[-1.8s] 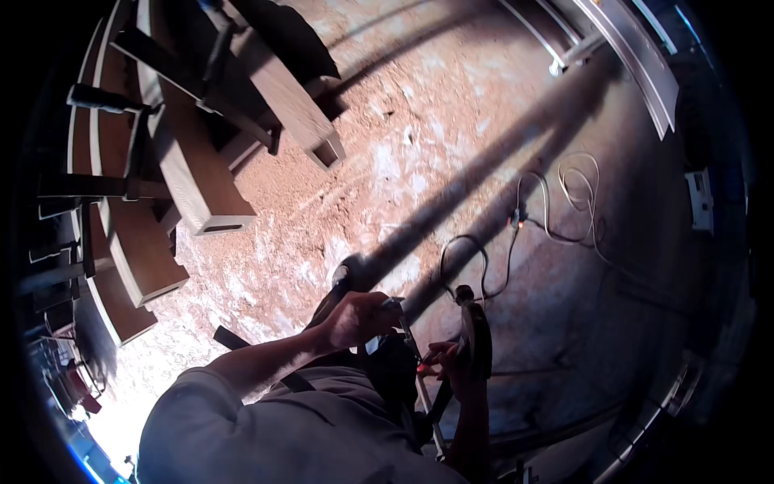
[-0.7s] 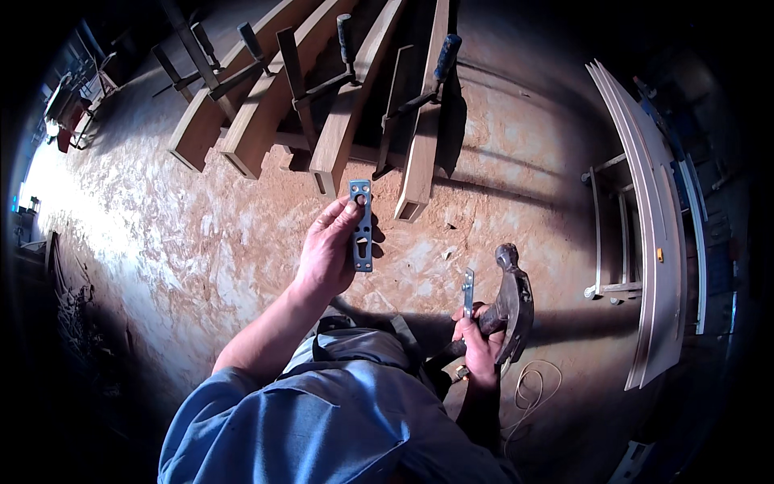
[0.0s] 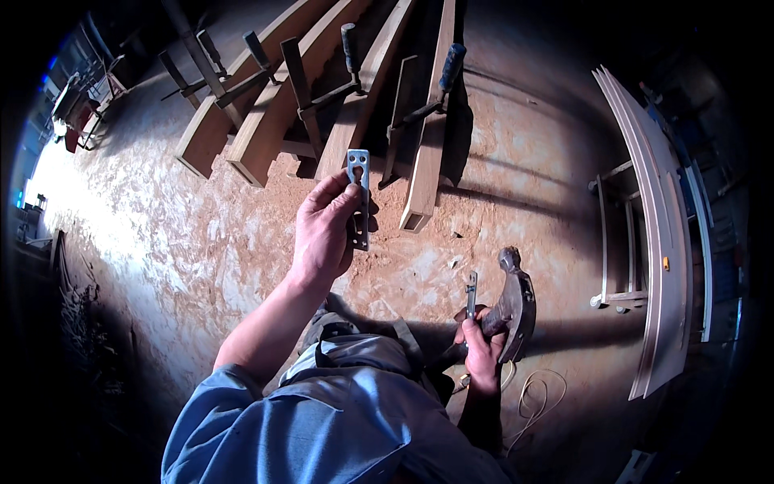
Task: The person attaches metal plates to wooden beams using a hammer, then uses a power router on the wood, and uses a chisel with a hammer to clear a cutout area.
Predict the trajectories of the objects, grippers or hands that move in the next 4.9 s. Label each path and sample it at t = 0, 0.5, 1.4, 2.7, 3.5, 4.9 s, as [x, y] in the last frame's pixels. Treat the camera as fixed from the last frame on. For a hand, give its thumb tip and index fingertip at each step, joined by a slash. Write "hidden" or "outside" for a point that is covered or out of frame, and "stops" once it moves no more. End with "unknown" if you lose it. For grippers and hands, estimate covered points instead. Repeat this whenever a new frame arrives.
claw hammer: [509, 307] [511, 303] [510, 271] [505, 264] [489, 279] [482, 282]
metal plate with keyhole slots: [358, 200] [373, 211] [426, 273] [449, 283] [451, 282] [443, 281]
metal plate with two studs: [472, 300] [473, 295] [453, 290] [458, 283] [453, 289] [444, 291]
left hand: [353, 182]/[361, 173] [368, 196]/[375, 187] [421, 259]/[430, 258] [450, 279]/[457, 268] [452, 284]/[452, 265] [446, 280]/[447, 272]
right hand: [463, 320]/[468, 323] [467, 316]/[470, 321] [455, 290]/[469, 281] [459, 283]/[459, 282] [447, 296]/[450, 289] [443, 302]/[445, 296]

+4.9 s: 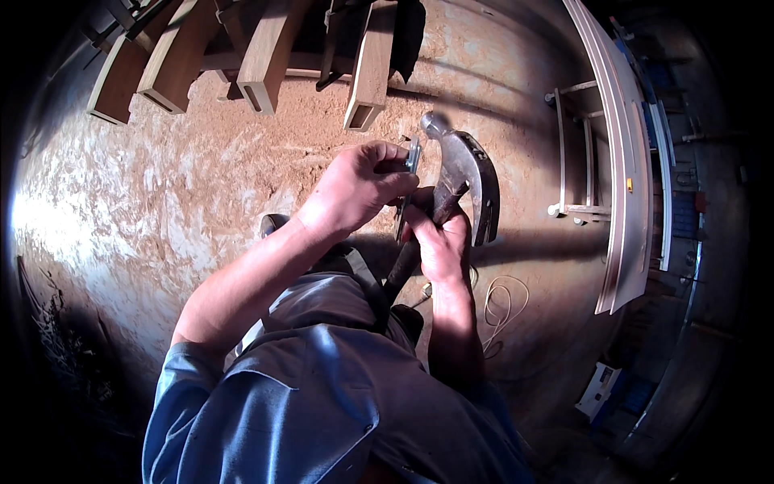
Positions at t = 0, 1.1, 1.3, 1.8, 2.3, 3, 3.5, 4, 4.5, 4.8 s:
claw hammer: [455, 181] [480, 169] [479, 165] [475, 172] [513, 215] [481, 228] [534, 180] [537, 148] [529, 159] [529, 171]
metal plate with keyhole slots: [406, 181] [399, 159] [395, 160] [402, 197] [406, 168] [424, 212] [434, 180] [455, 140] [458, 159] [470, 163]
metal plate with two studs: [408, 194] [433, 194] [430, 193] [431, 212] [428, 173] [441, 205] [480, 174] [475, 148] [472, 157] [473, 165]
left hand: [411, 180]/[410, 170] [395, 142]/[419, 125] [389, 147]/[418, 130] [402, 190]/[429, 175] [401, 150]/[420, 144] [421, 199]/[433, 191] [432, 172]/[446, 160] [457, 149]/[477, 126] [456, 174]/[484, 148] [461, 180]/[486, 155]
right hand: [408, 208]/[410, 200] [443, 200]/[436, 198] [440, 203]/[435, 197] [448, 216]/[431, 201] [455, 205]/[460, 205] [443, 217]/[452, 206] [481, 175]/[486, 167] [487, 144]/[475, 139] [483, 155]/[468, 149] [482, 162]/[469, 156]

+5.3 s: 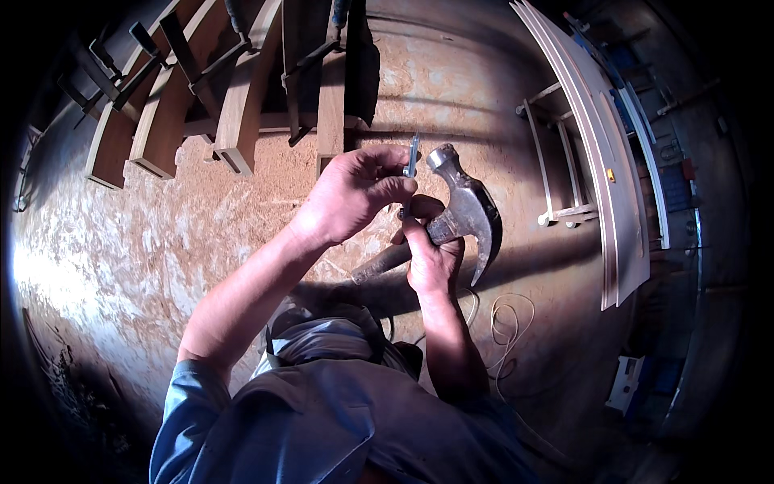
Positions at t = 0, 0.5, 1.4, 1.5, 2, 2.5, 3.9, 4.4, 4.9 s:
claw hammer: [457, 218] [456, 219] [461, 221] [459, 220] [478, 205] [459, 213] [377, 273] [380, 263] [381, 224]
metal plate with keyhole slots: [409, 172] [413, 168] [406, 182] [402, 185] [369, 174] [352, 217] [298, 192] [306, 181] [312, 168]
metal plate with two studs: [410, 181] [413, 182] [409, 188] [405, 191] [422, 180] [375, 218] [320, 181] [332, 176] [328, 185]
left hand: [411, 186]/[414, 167] [416, 183]/[420, 158] [406, 203]/[408, 181] [404, 201]/[407, 179] [386, 183]/[392, 183] [366, 229]/[363, 233] [311, 185]/[315, 177] [321, 176]/[323, 169] [325, 173]/[325, 166]
right hand: [404, 219]/[407, 204] [404, 219]/[408, 209] [407, 218]/[409, 205] [407, 218]/[408, 207] [431, 216]/[425, 213] [415, 223]/[413, 219] [357, 273]/[363, 272] [364, 268]/[366, 265] [369, 236]/[372, 227]

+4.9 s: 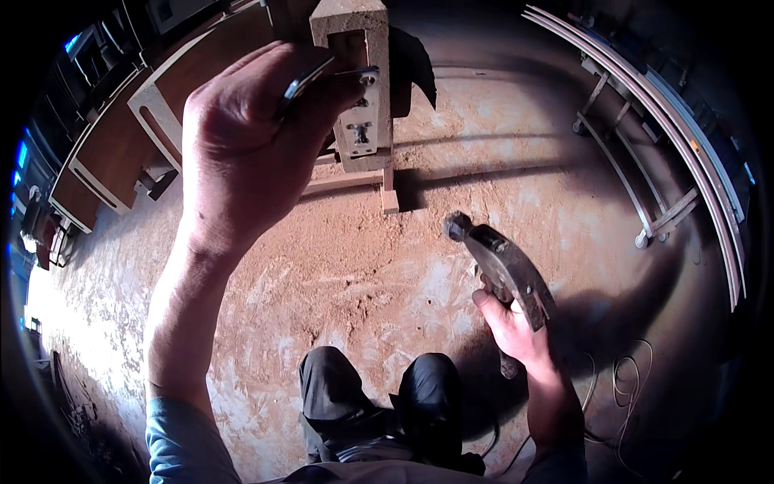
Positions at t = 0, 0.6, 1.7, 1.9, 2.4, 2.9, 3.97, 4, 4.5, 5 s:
claw hammer: [499, 266] [416, 239] [371, 209] [368, 208] [402, 209] [361, 161] [333, 177] [333, 184] [338, 135] [403, 87]
metal plate with keyhole slots: [307, 79] [294, 52] [282, 103] [315, 129] [324, 123] [326, 125] hidden hidden hidden [331, 114]
metal plate with two studs: [360, 113] [354, 133] [354, 122] [353, 107] [358, 93] [356, 86] stops
left hand: [350, 95]/[345, 72] [343, 65]/[347, 49] [338, 98]/[325, 76] [354, 131]/[329, 112] [361, 130]/[337, 90] [346, 132]/[333, 83] [349, 132]/[340, 96] [348, 131]/[341, 99] [352, 125]/[344, 97] [371, 129]/[347, 101]
right hand: [478, 297]/[481, 277] [408, 268]/[416, 235] [384, 231]/[394, 207] [377, 232]/[394, 214] [403, 240]/[413, 224] [369, 203]/[396, 180] [349, 217]/[386, 188] [347, 223]/[385, 197] [340, 177]/[378, 141] [366, 155]/[393, 129]

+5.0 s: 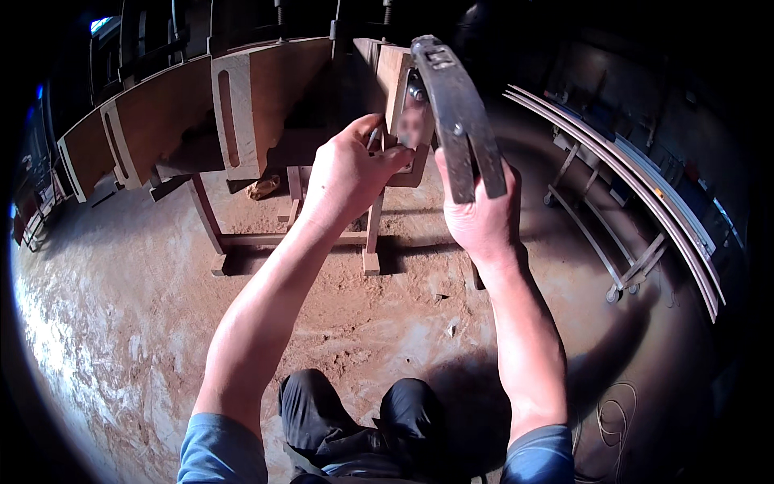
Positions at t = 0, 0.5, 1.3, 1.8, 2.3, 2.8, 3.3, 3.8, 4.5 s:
claw hammer: [457, 111] [452, 120] [442, 161] [443, 161] [458, 179] [467, 172] [424, 243] [402, 218] [424, 178]
left hand: [407, 155]/[386, 133] [410, 152]/[387, 127] [409, 149]/[396, 140] [410, 146]/[392, 123] [409, 160]/[391, 133] [408, 164]/[391, 138] [406, 97]/[386, 93] [401, 98]/[388, 98] [390, 143]/[380, 128]
right hand: [426, 154]/[441, 142] [432, 159]/[435, 150] [425, 204]/[425, 191] [417, 203]/[425, 194] [421, 215]/[425, 210] [427, 222]/[432, 213] [414, 252]/[416, 243] [402, 243]/[412, 234] [414, 217]/[425, 203]

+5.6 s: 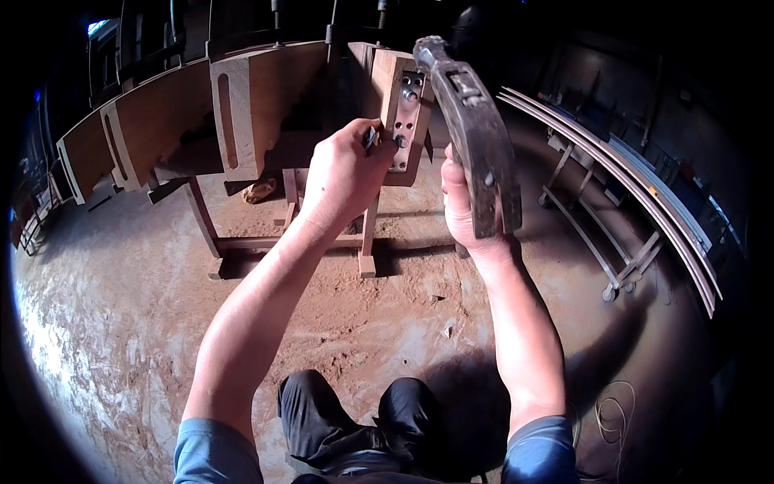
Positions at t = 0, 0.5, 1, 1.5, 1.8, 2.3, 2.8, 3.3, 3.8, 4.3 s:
claw hammer: [472, 121] [450, 127] [397, 229] [392, 226] [452, 187] [441, 211] [389, 233] [395, 343] [396, 387] [397, 390]
metal plate with keyhole slots: [370, 138] [369, 136] [388, 82] [382, 85] [377, 109] [370, 127] [364, 145] [358, 161] hidden hidden
left hand: [392, 143]/[379, 131] [392, 144]/[379, 135] [401, 104]/[378, 110] [399, 105]/[377, 110] [397, 123]/[372, 126] [397, 126]/[372, 126] [391, 122]/[369, 119] [381, 167]/[369, 156] [370, 204]/[363, 183] [323, 390]/[320, 388]
right hand: [434, 157]/[439, 146] [428, 161]/[438, 165] [393, 239]/[403, 237] [392, 253]/[401, 242] [431, 217]/[437, 219] [423, 240]/[432, 228] [383, 257]/[392, 248] [391, 356]/[401, 357] [398, 398]/[411, 398] [400, 403]/[416, 406]

